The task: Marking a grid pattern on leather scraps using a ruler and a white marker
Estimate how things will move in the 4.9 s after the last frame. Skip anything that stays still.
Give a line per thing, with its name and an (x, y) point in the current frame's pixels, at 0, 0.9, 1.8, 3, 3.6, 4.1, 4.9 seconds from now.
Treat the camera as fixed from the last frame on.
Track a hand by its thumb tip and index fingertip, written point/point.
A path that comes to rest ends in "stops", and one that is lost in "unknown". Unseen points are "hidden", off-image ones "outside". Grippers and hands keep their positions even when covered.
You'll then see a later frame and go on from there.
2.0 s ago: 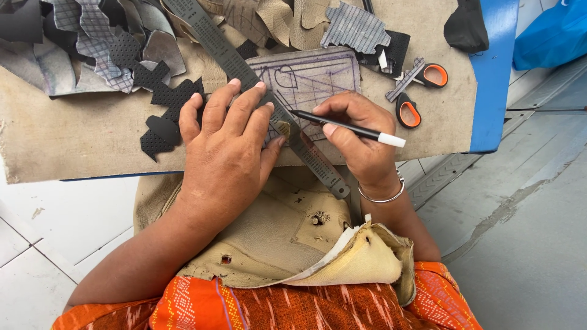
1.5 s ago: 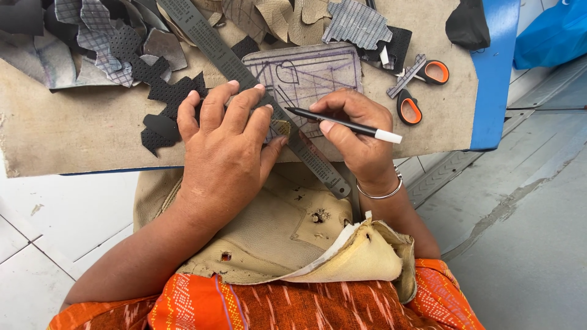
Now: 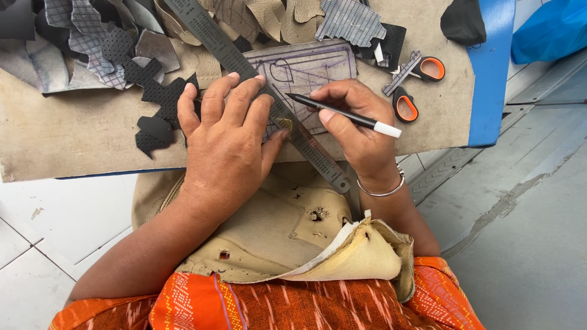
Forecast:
steel ruler: (254, 84) (252, 84) (253, 86) (245, 94) (246, 95) (270, 95) (294, 98)
black marker pen with white end: (344, 114) (329, 106) (350, 121) (329, 124) (347, 136) (357, 112) (331, 128)
left hand: (282, 129)/(265, 100) (280, 131)/(264, 104) (281, 131)/(265, 106) (272, 143)/(258, 121) (272, 143)/(258, 120) (290, 155)/(288, 121) (302, 152)/(300, 127)
right hand: (324, 112)/(317, 96) (312, 106)/(305, 90) (331, 121)/(321, 109) (309, 122)/(302, 111) (326, 137)/(318, 128) (341, 108)/(329, 86) (314, 152)/(308, 102)

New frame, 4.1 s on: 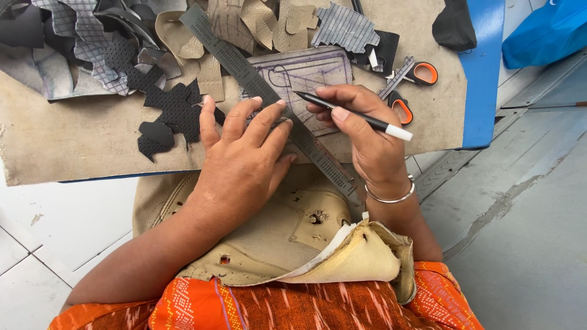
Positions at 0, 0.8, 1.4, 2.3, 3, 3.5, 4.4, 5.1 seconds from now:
steel ruler: (270, 99) (293, 102) (292, 86) (351, 85) (294, 43) (281, 51) stops
black marker pen with white end: (353, 115) (329, 130) (343, 126) (394, 104) (329, 94) (360, 84) (333, 89) (334, 99)
left hand: (289, 158)/(287, 125) (301, 154)/(299, 130) (277, 111)/(270, 86) (294, 89)/(293, 52) (274, 81)/(273, 30) (292, 123)/(285, 69) stops
right hand: (338, 111)/(326, 90) (312, 154)/(306, 105) (332, 137)/(326, 99) (343, 102)/(370, 66) (310, 84)/(305, 55) (340, 74)/(330, 60) (319, 85)/(314, 66) (317, 92)/(312, 77)

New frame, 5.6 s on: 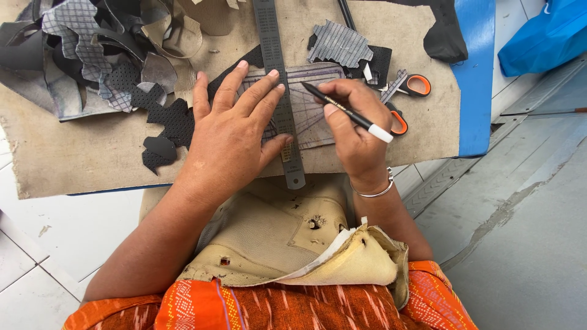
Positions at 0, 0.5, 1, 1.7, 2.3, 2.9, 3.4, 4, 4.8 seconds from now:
steel ruler: (275, 68) (277, 74) (277, 79) (277, 83) (278, 83) (278, 82) (268, 78) (313, 94) (303, 76)
black marker pen with white end: (347, 111) (343, 111) (338, 123) (333, 130) (345, 136) (338, 134) (287, 146) (367, 126) (369, 121)
rectangular grey leather piece with drawn lines: (296, 107) (297, 107) (295, 107) (295, 107) (295, 107) (295, 107) (295, 107) (270, 99) (270, 88)
left hand: (289, 137)/(280, 87) (294, 150)/(283, 100) (289, 153)/(282, 102) (290, 153)/(282, 102) (291, 152)/(282, 102) (290, 145)/(282, 100) (261, 122)/(252, 76) (235, 113)/(238, 85) (284, 181)/(276, 135)
right hand: (329, 106)/(322, 92) (327, 101)/(317, 84) (322, 114)/(310, 106) (316, 120)/(306, 115) (328, 128)/(311, 125) (323, 128)/(315, 105) (254, 181)/(278, 118) (367, 132)/(348, 99) (353, 134)/(356, 92)

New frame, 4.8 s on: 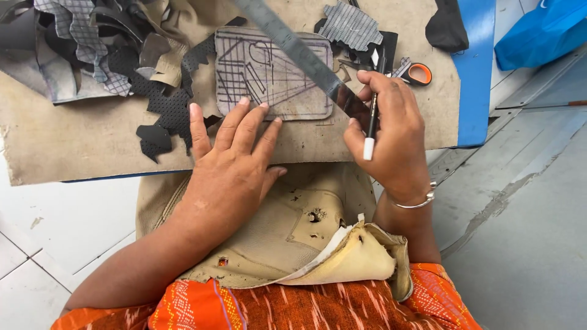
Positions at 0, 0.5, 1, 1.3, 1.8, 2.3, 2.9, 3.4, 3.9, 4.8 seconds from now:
steel ruler: (307, 62) (270, 119) (271, 116) (272, 117) (272, 117) (272, 117) (272, 117) (272, 101) stops
black marker pen with white end: (373, 108) (345, 107) (338, 111) (356, 104) (331, 109) (326, 110) (339, 114) (339, 91) (330, 91) (338, 94)
left hand: (285, 171)/(279, 123) (302, 191)/(311, 134) (301, 188)/(301, 124) (300, 180)/(301, 124) (300, 179)/(301, 124) (300, 179)/(302, 127) (300, 175)/(301, 124) (313, 166)/(299, 109) stops
right hand: (357, 122)/(361, 79) (336, 117)/(322, 94) (330, 121)/(317, 98) (340, 96)/(325, 75) (306, 107)/(301, 104) (302, 106)/(298, 104) (315, 107)/(311, 107) (313, 83)/(312, 77) (305, 85)/(304, 82) (314, 86)/(312, 86)

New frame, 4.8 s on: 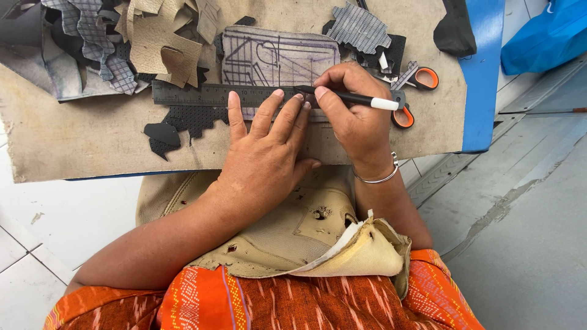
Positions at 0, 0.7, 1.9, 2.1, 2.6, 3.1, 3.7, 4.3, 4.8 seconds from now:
steel ruler: (278, 97) (283, 75) (282, 83) (281, 84) (280, 83) (279, 83) (279, 84) (273, 102) (347, 55)
black marker pen with white end: (345, 96) (357, 78) (327, 96) (341, 89) (335, 79) (332, 79) (341, 86) (330, 108) (407, 101)
rectangular grey leather piece with drawn lines: (280, 74) (283, 67) (282, 84) (279, 84) (279, 84) (279, 84) (279, 84) (278, 95) (280, 86)
left hand: (316, 164)/(305, 107) (320, 151)/(313, 95) (307, 140)/(295, 94) (309, 142)/(297, 95) (311, 142)/(296, 94) (311, 141)/(296, 93) (310, 142)/(296, 94) (286, 149)/(278, 124) (291, 133)/(283, 111)
right hand: (321, 88)/(318, 87) (338, 67)/(327, 53) (318, 89)/(310, 70) (322, 80)/(313, 59) (316, 74)/(308, 69) (313, 74)/(307, 68) (322, 79)/(315, 73) (314, 120)/(311, 93) (367, 105)/(374, 80)

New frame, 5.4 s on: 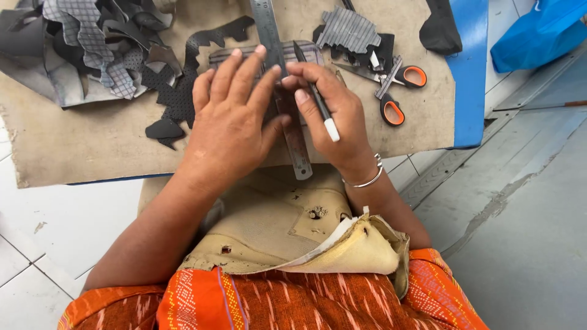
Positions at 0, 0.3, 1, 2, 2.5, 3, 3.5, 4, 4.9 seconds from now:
black marker pen with white end: (316, 91) (326, 83) (324, 81) (314, 79) (321, 94) (326, 103) (320, 104) (333, 114) (332, 126)
left hand: (287, 120)/(274, 67) (280, 127)/(268, 77) stops
right hand: (304, 89)/(294, 66) (318, 76)/(304, 58) (310, 78)/(303, 67) (301, 74)/(297, 61) (308, 88)/(302, 79) (311, 98)/(306, 88) (306, 98)/(301, 89) (316, 110)/(310, 102) (315, 123)/(310, 117)

